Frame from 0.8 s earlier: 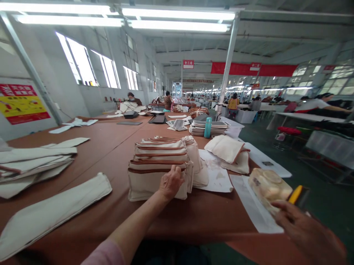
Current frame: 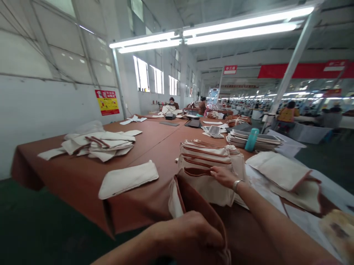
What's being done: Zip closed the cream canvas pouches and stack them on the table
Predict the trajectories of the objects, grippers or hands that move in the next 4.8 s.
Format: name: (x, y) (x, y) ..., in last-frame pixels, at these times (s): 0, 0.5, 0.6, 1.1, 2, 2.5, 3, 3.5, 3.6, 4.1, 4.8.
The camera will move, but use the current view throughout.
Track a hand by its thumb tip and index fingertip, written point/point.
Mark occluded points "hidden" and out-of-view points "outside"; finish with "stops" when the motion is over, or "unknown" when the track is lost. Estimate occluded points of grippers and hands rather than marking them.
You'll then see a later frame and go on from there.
cream canvas pouch: (196, 210) (203, 256) outside outside outside outside outside outside outside outside outside
cream canvas pouch: (207, 187) (193, 215) (192, 215) (200, 215) stops
left hand: (217, 252)/(208, 254) outside outside outside outside outside outside outside outside outside outside
right hand: (208, 173)/(208, 170) (210, 205)/(202, 197) (210, 217)/(202, 206) outside/(257, 261) outside outside outside outside outside outside outside

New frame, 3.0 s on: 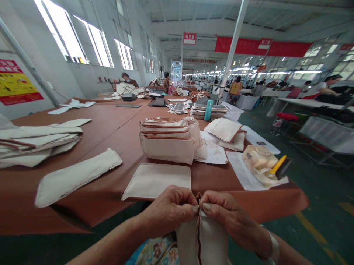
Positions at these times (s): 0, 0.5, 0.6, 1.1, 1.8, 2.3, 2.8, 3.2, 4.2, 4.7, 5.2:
cream canvas pouch: (201, 237) (198, 236) (198, 237) (197, 236) (199, 241) (197, 242) (194, 245) (192, 253) (213, 255) outside (200, 262)
left hand: (198, 213)/(194, 216) (196, 212)/(196, 217) (197, 213)/(196, 218) (193, 214)/(193, 220) (190, 212)/(192, 218) (191, 216)/(191, 220) (196, 205)/(189, 223) (199, 227)/(194, 230) (194, 229)/(190, 231) (235, 233)/(213, 248) (191, 242)/(192, 235)
right hand: (203, 204)/(203, 217) (206, 214)/(203, 218) (205, 216)/(201, 220) (204, 210)/(205, 214) (197, 217)/(201, 215) (198, 214)/(200, 213) (200, 218)/(201, 225) (203, 233)/(205, 224) (225, 218)/(222, 218) outside/(207, 228) (231, 256)/(218, 241)

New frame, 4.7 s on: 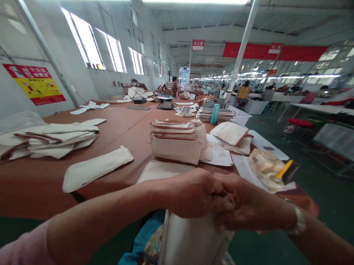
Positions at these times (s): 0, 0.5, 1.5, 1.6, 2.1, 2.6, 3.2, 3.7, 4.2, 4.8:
cream canvas pouch: (196, 236) (204, 233) (206, 206) (205, 206) (202, 204) (201, 207) (201, 206) (200, 219) (202, 215) (198, 222)
left hand: (233, 204)/(216, 214) (198, 214)/(198, 213) (192, 191)/(199, 194) (193, 190)/(197, 192) (193, 180)/(194, 184) (197, 192)/(196, 195) (191, 177)/(196, 180) (192, 199)/(194, 203) (194, 183)/(196, 185) (194, 196)/(194, 203)
right hand: (226, 228)/(211, 205) (231, 231)/(220, 222) (207, 184)/(209, 191) (206, 183)/(208, 189) (205, 190)/(203, 192) (204, 190)/(201, 194) (204, 193)/(204, 195) (197, 197)/(199, 203) (206, 203)/(206, 207) (199, 204)/(200, 209)

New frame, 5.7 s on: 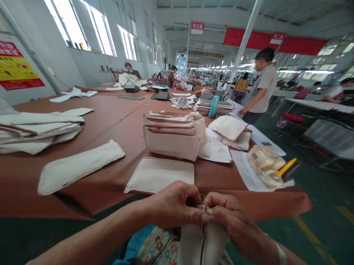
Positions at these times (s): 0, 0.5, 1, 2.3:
cream canvas pouch: (202, 238) (201, 240) (202, 246) (203, 240)
left hand: (209, 218)/(198, 213) (198, 218)/(195, 225) (210, 225)/(197, 232) (202, 213)/(198, 225)
right hand: (207, 214)/(210, 218) (204, 214)/(206, 217) (212, 225)/(212, 234) (214, 222)/(214, 228)

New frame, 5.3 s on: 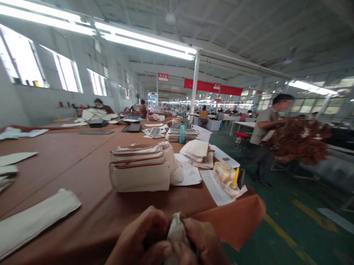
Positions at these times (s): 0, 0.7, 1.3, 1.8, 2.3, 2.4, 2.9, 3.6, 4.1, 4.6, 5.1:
cream canvas pouch: (178, 236) (155, 247) (156, 253) (157, 256) (159, 259) (159, 260) outside outside (164, 263) (164, 260) (167, 263)
left hand: (167, 251)/(166, 239) (170, 229)/(169, 228) (160, 229)/(159, 234) (157, 234)/(159, 236) (159, 237)/(162, 240) (159, 238)/(161, 242) (152, 239)/(161, 247) (165, 235)/(160, 250) (168, 233)/(160, 248) (161, 225)/(161, 239) (155, 239)/(161, 243)
right hand: (170, 244)/(171, 249) (180, 225)/(176, 226) (162, 229)/(168, 236) (159, 229)/(166, 234) (162, 226)/(168, 237) (163, 226)/(168, 235) (164, 234)/(166, 239) (173, 220)/(167, 233) (170, 232)/(174, 243) (170, 229)/(176, 240) (168, 229)/(170, 244)

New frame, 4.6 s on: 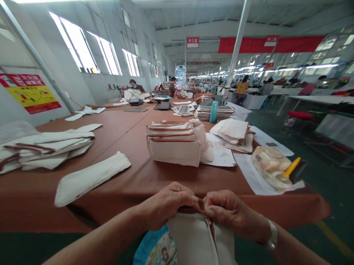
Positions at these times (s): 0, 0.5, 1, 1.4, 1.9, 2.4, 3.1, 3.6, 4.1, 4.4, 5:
cream canvas pouch: (202, 237) (205, 240) (207, 243) (208, 246) (203, 245) (210, 239) (185, 249) (189, 240) (194, 228) (195, 229) (197, 242)
left hand: (198, 204)/(197, 216) (191, 214)/(198, 218) (194, 215)/(196, 222) (190, 224)/(192, 228) (208, 219)/(189, 224) (194, 218)/(175, 219) (198, 234)/(197, 224) (189, 222)/(188, 216) (191, 206)/(191, 212) (189, 206)/(190, 214) (204, 215)/(196, 227)
right hand: (209, 211)/(214, 221) (206, 209)/(206, 222) (206, 213)/(202, 220) (208, 219)/(207, 224) (208, 220)/(209, 225) (222, 199)/(222, 208) (203, 225)/(195, 208) (194, 216)/(200, 220) (191, 208)/(197, 204) (195, 205)/(197, 207) (206, 221)/(204, 218)

